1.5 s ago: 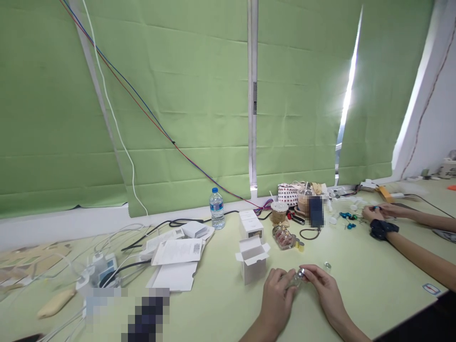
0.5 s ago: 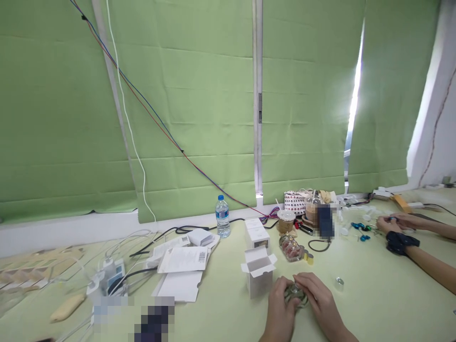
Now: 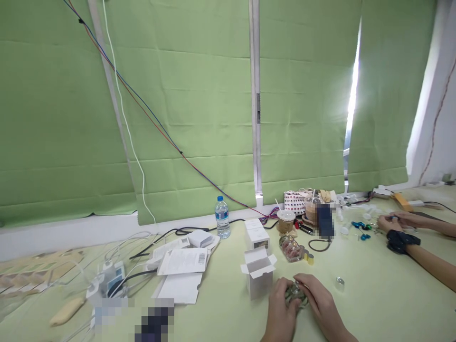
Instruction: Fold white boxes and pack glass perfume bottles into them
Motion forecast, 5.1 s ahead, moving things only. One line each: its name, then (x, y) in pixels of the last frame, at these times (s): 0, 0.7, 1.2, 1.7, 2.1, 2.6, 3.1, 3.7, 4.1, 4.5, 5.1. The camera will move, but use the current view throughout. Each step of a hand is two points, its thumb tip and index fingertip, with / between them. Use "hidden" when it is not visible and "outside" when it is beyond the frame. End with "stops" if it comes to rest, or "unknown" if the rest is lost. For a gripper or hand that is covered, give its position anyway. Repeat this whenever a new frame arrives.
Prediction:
round greenish glass perfume bottle: (296, 295) (299, 294) (297, 294) (296, 292) (296, 291) (297, 292) (295, 292) (303, 302) (298, 295) (264, 257) (260, 275)
silver perfume cap: (340, 283) (326, 277) (317, 273) (296, 279) (297, 280) (297, 280) (295, 281) (304, 279) (313, 283) hidden hidden
left hand: (294, 306)/(298, 292) (294, 306)/(296, 278) (294, 310)/(291, 280) (295, 310)/(292, 283) (294, 310)/(292, 285) (294, 309)/(294, 283) (295, 311)/(296, 283) (295, 302)/(293, 290) (266, 295)/(265, 285) (258, 285)/(252, 265) (258, 290)/(258, 271)
right hand: (303, 287)/(295, 280) (337, 275)/(340, 266) (320, 276)/(318, 266) (301, 283)/(293, 273) (301, 284)/(294, 274) (305, 285)/(294, 271) (304, 290)/(292, 278) (305, 286)/(300, 270) (308, 285)/(306, 276) (275, 254)/(273, 254) (275, 276)/(261, 271)

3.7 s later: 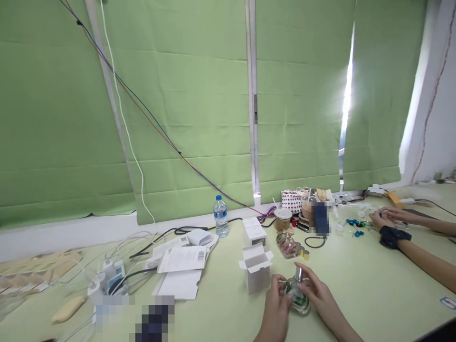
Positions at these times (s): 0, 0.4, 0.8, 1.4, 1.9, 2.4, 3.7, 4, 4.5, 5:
round greenish glass perfume bottle: (298, 296) (294, 289) (261, 254) (257, 271) hidden hidden hidden hidden hidden hidden
left hand: (290, 296)/(289, 284) (262, 290)/(261, 279) (255, 281)/(249, 262) (255, 285)/(255, 267) (255, 284)/(256, 267) (254, 277)/(249, 260) (253, 279)/(243, 266) (252, 280)/(250, 270) (253, 279)/(257, 263) (254, 277)/(256, 264)
right hand: (300, 281)/(296, 266) (303, 279)/(301, 271) (271, 250)/(269, 250) (272, 271)/(258, 267) (262, 269)/(262, 277) (264, 269)/(254, 257) (271, 265)/(266, 260) (271, 258)/(273, 264) (273, 257)/(273, 250) (274, 260)/(266, 261)

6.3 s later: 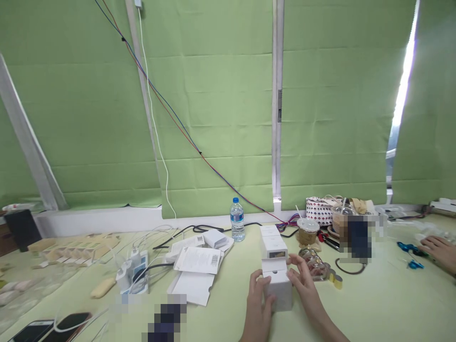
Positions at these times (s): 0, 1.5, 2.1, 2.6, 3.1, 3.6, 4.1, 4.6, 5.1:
white perfume box with green picture: (279, 289) (278, 291) (278, 290) (278, 290) (278, 294) (278, 294) (284, 301) (286, 297) (285, 293)
left hand: (271, 292)/(271, 281) (273, 288)/(267, 275) (271, 289)/(268, 280) (266, 282)/(269, 287) (268, 282)/(268, 289) (268, 286)/(274, 288) (281, 325)/(288, 303) (276, 306)/(275, 275) (276, 306)/(274, 273)
right hand: (290, 268)/(287, 258) (288, 277)/(281, 275) (289, 276)/(280, 273) (289, 276)/(281, 277) (290, 280)/(283, 279) (290, 281)/(283, 284) (295, 289)/(281, 279) (295, 282)/(282, 278) (289, 290)/(284, 268)

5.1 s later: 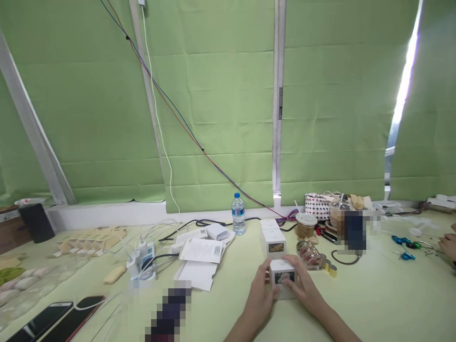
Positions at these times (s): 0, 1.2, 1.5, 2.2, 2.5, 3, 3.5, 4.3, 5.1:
white perfume box with green picture: (282, 279) (282, 258) stops
white perfume box with pink picture: (202, 251) (202, 251) (197, 250) (220, 248) (223, 244) (267, 292) (269, 320) stops
plain white cardboard insert: (196, 275) (196, 275) (196, 275) (196, 275) (196, 275) (196, 275) (199, 274) (221, 273) (264, 279)
left hand: (274, 291)/(272, 262) (264, 270)/(259, 246) (211, 259)/(216, 237) (213, 265)/(224, 242) (225, 258)/(225, 232) (260, 270)/(262, 271) (196, 275)/(203, 260) (219, 262)/(223, 259) (257, 266)/(260, 264)
right hand: (286, 277)/(282, 257) (290, 264)/(289, 252) (281, 281)/(273, 275) (278, 286)/(268, 278) (278, 284)/(268, 276) (273, 281)/(266, 267) (278, 274)/(271, 268) (270, 290)/(266, 274) (274, 276)/(269, 283)

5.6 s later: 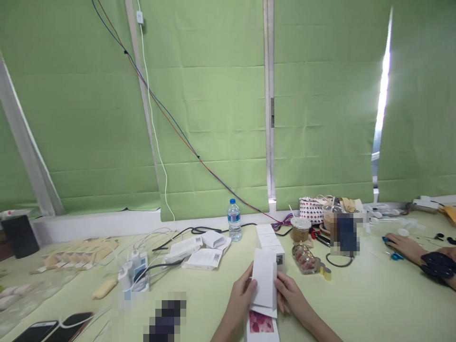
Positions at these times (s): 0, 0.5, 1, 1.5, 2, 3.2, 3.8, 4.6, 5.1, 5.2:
white perfume box with pink picture: (261, 326) (261, 326) (260, 322) (245, 314) (234, 312) (237, 313) (231, 313) (269, 303) (262, 302) (250, 290)
plain white cardboard insert: (264, 282) (272, 285) (278, 299) (274, 305) (274, 305) (279, 311) (279, 311) (279, 311) (279, 311) (280, 297)
left hand: (258, 280)/(258, 261) (257, 278)/(260, 270) (258, 290)/(253, 286) (245, 285)/(238, 275) (243, 285)/(234, 285) (243, 287)/(227, 289) (233, 277)/(222, 283) (259, 295)/(249, 271) (256, 282)/(256, 272) (244, 269)/(241, 259)
right hand: (272, 277)/(267, 280) (276, 275)/(270, 265) (274, 275)/(274, 287) (275, 282)/(273, 289) (276, 281)/(274, 289) (296, 263)/(301, 278) (281, 287)/(280, 295) (279, 285)/(275, 285) (281, 283)/(275, 281) (281, 281)/(275, 279)

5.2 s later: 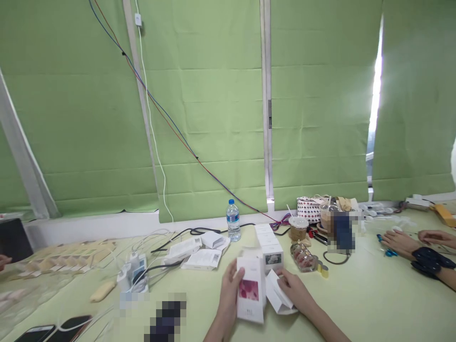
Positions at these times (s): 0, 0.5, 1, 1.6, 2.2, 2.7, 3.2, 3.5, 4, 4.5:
white perfume box with pink picture: (250, 289) (240, 263) (243, 270) (245, 270) (241, 276) (237, 269) (236, 258) (236, 261) (238, 284) (237, 294)
plain white cardboard insert: (279, 294) (275, 306) (275, 306) (275, 306) (278, 304) (264, 306) stops
left hand: (244, 268)/(240, 259) (237, 266)/(232, 258) (236, 268)/(233, 256) (240, 271)/(232, 258) (226, 260)/(217, 262) (228, 263)/(222, 255) (231, 271)/(229, 255) (229, 268)/(228, 254) (226, 258)/(229, 258) (223, 262)/(226, 259)
right hand: (280, 279)/(274, 278) (280, 271)/(279, 278) (279, 275)/(278, 281) (278, 275)/(277, 283) (281, 284)/(278, 288) (278, 273)/(275, 280) (244, 256)/(244, 246) (252, 250)/(250, 245) (254, 263)/(254, 264) (257, 262)/(252, 268)

